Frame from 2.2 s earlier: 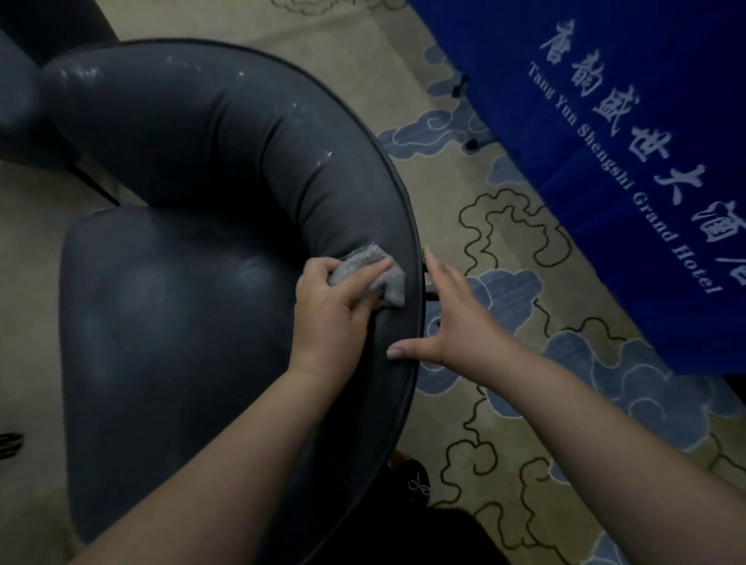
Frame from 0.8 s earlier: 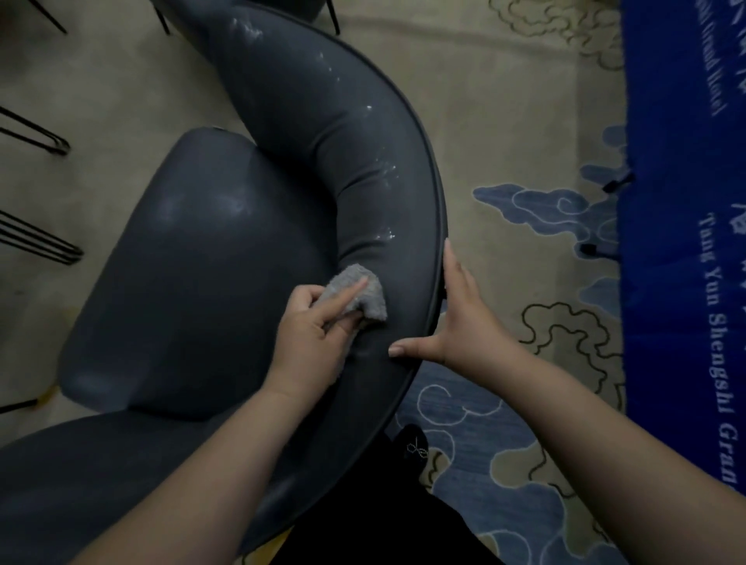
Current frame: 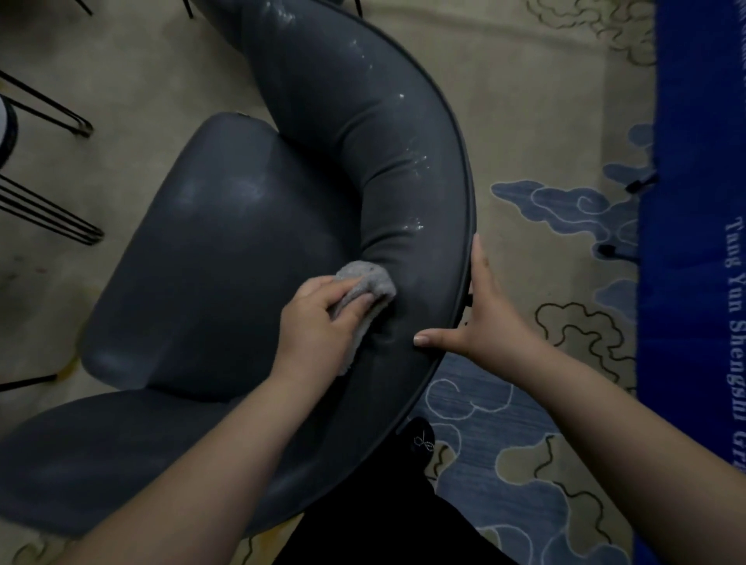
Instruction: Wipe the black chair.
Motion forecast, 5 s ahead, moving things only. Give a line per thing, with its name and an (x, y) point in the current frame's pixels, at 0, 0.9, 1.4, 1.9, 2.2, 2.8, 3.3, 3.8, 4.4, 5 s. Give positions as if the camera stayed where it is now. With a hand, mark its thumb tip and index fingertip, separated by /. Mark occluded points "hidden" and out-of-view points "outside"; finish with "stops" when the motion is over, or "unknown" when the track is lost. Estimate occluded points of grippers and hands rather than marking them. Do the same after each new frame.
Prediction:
small gray cleaning cloth: (366, 289) (420, 211) (407, 186) (375, 161) (396, 133) (386, 82) (365, 67) (324, 49) (320, 45) (292, 19)
left hand: (369, 297)/(363, 282) (423, 213)/(412, 179) (407, 189)/(398, 164) (373, 154)/(362, 136) (393, 136)/(383, 112) (391, 81)/(377, 66) (366, 65)/(352, 46) (319, 46)/(305, 36) (311, 42)/(296, 32) (286, 14)/(272, 9)
right hand: (408, 339)/(476, 231) (427, 247)/(470, 156) (444, 225)/(463, 123) (441, 187)/(451, 92) (429, 164)/(438, 74) (419, 96)/(395, 35) (415, 75)/(376, 26) (374, 51)/(342, 5) (328, 6)/(311, 3) (304, 0)/(286, 4)

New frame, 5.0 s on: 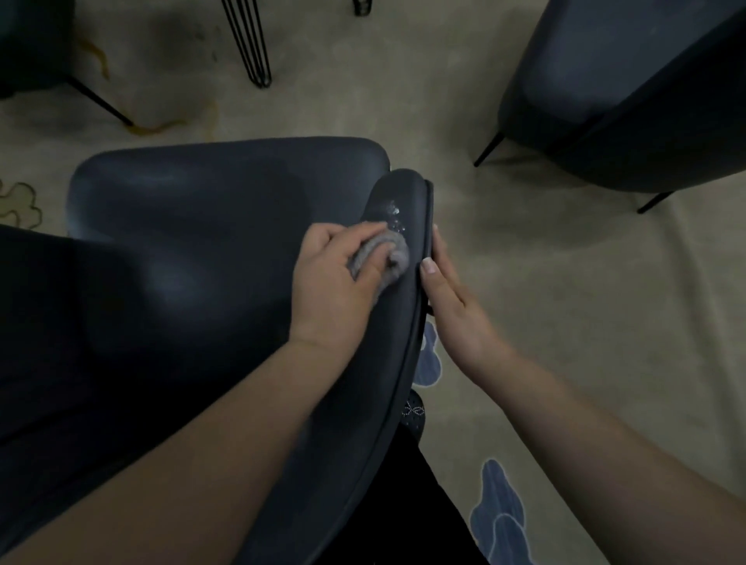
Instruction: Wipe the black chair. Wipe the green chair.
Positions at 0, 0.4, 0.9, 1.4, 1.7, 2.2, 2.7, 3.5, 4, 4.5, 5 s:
small gray cleaning cloth: (384, 256) (407, 221) (399, 187) (396, 213) (373, 210) (270, 287) (160, 249) (305, 26) outside outside outside
left hand: (382, 247)/(382, 224) (400, 208)/(404, 188) (392, 168)/(395, 159) (387, 204)/(391, 184) (368, 191)/(375, 182) (247, 249)/(265, 248) (147, 267)/(117, 195) (199, 151)/(171, 140) (177, 67)/(144, 53) outside outside
right hand: (422, 258)/(426, 223) (424, 224)/(427, 193) (423, 224)/(428, 194) (422, 225)/(428, 191) (422, 224)/(428, 189) (418, 227)/(403, 176) (146, 217)/(164, 174) (260, 6)/(275, 7) outside outside outside

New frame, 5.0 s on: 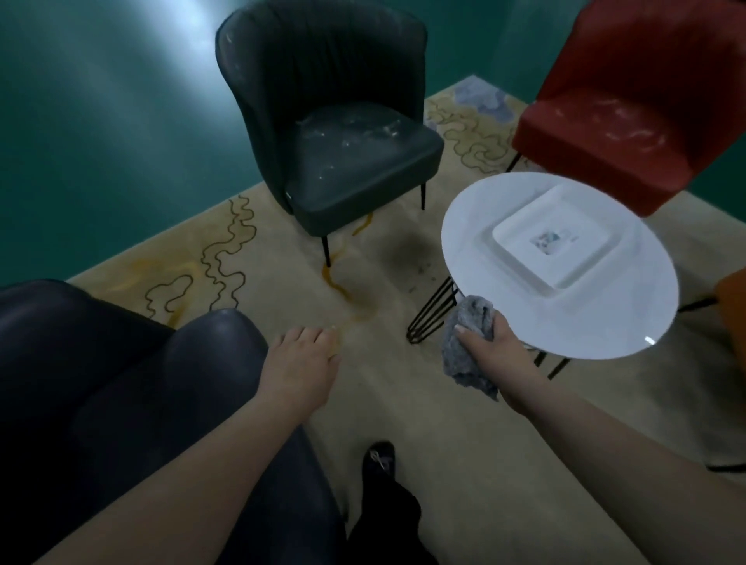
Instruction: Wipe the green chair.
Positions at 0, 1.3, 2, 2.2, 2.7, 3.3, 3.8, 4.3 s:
small gray cleaning cloth: (469, 344) (366, 107) (323, 150) (323, 159) (314, 171) (321, 153) (325, 144) (330, 135)
left hand: (339, 350)/(334, 324) (307, 124)/(303, 115) (303, 169)/(301, 164) (305, 175)/(301, 167) (304, 176)/(299, 168) (308, 166)/(303, 158) (306, 157)/(303, 149) (302, 159)/(295, 150)
right hand: (456, 320)/(474, 306) (361, 91)/(365, 97) (323, 156)/(324, 146) (323, 169)/(322, 156) (317, 176)/(312, 169) (320, 158)/(317, 154) (326, 148)/(322, 139) (328, 139)/(327, 131)

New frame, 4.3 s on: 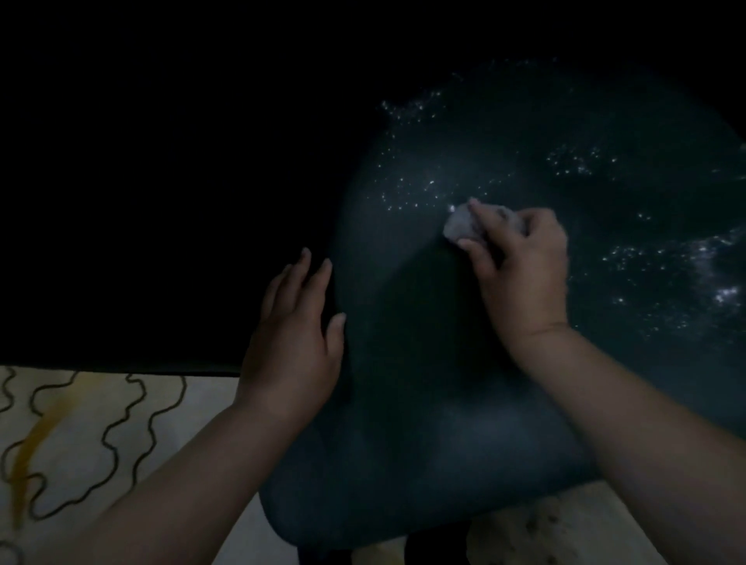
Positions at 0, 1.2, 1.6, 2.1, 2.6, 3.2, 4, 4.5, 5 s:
small gray cleaning cloth: (479, 225) (422, 147) (437, 132) (386, 96) (390, 95) (538, 53) (574, 50) (579, 82) (621, 126)
left hand: (336, 311)/(324, 256) (395, 244)/(326, 191) (399, 240)/(319, 183) (415, 211)/(340, 145) (442, 196)/(374, 119) (493, 176)/(437, 106) (515, 193)/(470, 116) (514, 208)/(470, 132) (558, 200)/(518, 116)
right hand: (464, 237)/(472, 202) (415, 169)/(407, 125) (429, 148)/(428, 108) (380, 123)/(371, 78) (395, 108)/(389, 85) (537, 67)/(538, 47) (571, 78)/(565, 34) (582, 96)/(576, 61) (627, 150)/(617, 119)

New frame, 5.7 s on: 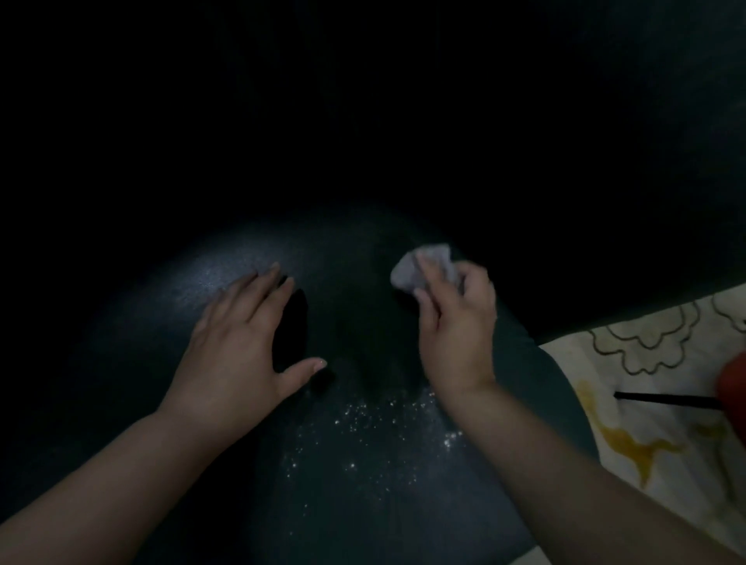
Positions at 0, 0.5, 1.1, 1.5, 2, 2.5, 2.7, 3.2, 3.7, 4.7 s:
small gray cleaning cloth: (422, 269) (455, 280) (467, 264) (488, 341) (447, 342) (426, 395) (531, 414) (483, 435) (440, 438) (329, 404)
left hand: (325, 361)/(290, 272) (331, 356)/(297, 276) (334, 335)/(300, 259) (343, 353)/(313, 277) (343, 364)/(314, 283) (318, 438)/(304, 337) (287, 457)/(272, 338) (223, 519)/(208, 373) (207, 527)/(183, 385) (216, 521)/(184, 389)
right hand: (420, 295)/(420, 253) (454, 302)/(459, 263) (460, 287)/(472, 255) (481, 372)/(490, 339) (452, 376)/(453, 339) (433, 428)/(435, 391) (528, 441)/(539, 405) (469, 464)/(488, 427) (421, 467)/(442, 423) (319, 436)/(325, 389)

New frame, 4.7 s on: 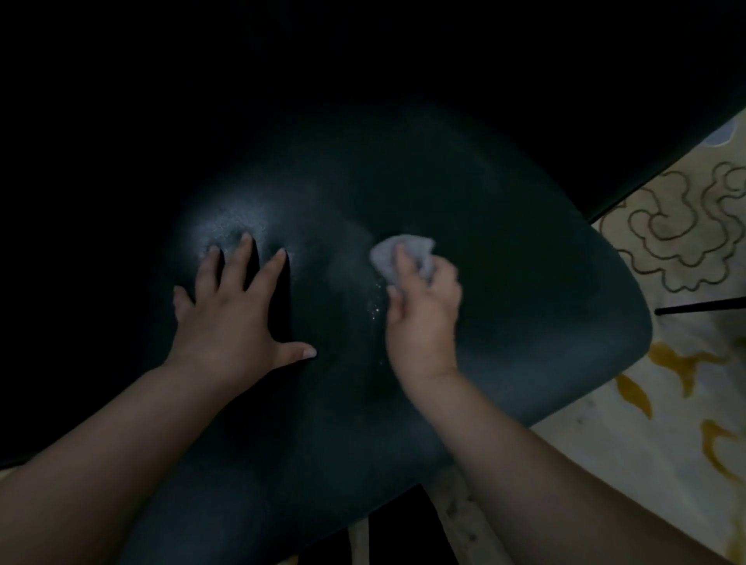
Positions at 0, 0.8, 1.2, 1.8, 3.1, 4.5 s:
small gray cleaning cloth: (402, 257) (344, 250) (349, 288) (379, 294) (313, 332) hidden
left hand: (317, 351)/(279, 246) (309, 351)/(270, 250) (315, 358)/(278, 261) (320, 394)/(291, 294) (294, 397)/(251, 297) unknown
right hand: (395, 286)/(397, 246) (368, 267)/(344, 235) (377, 310)/(346, 288) (395, 316)/(380, 286) (338, 355)/(314, 322) unknown

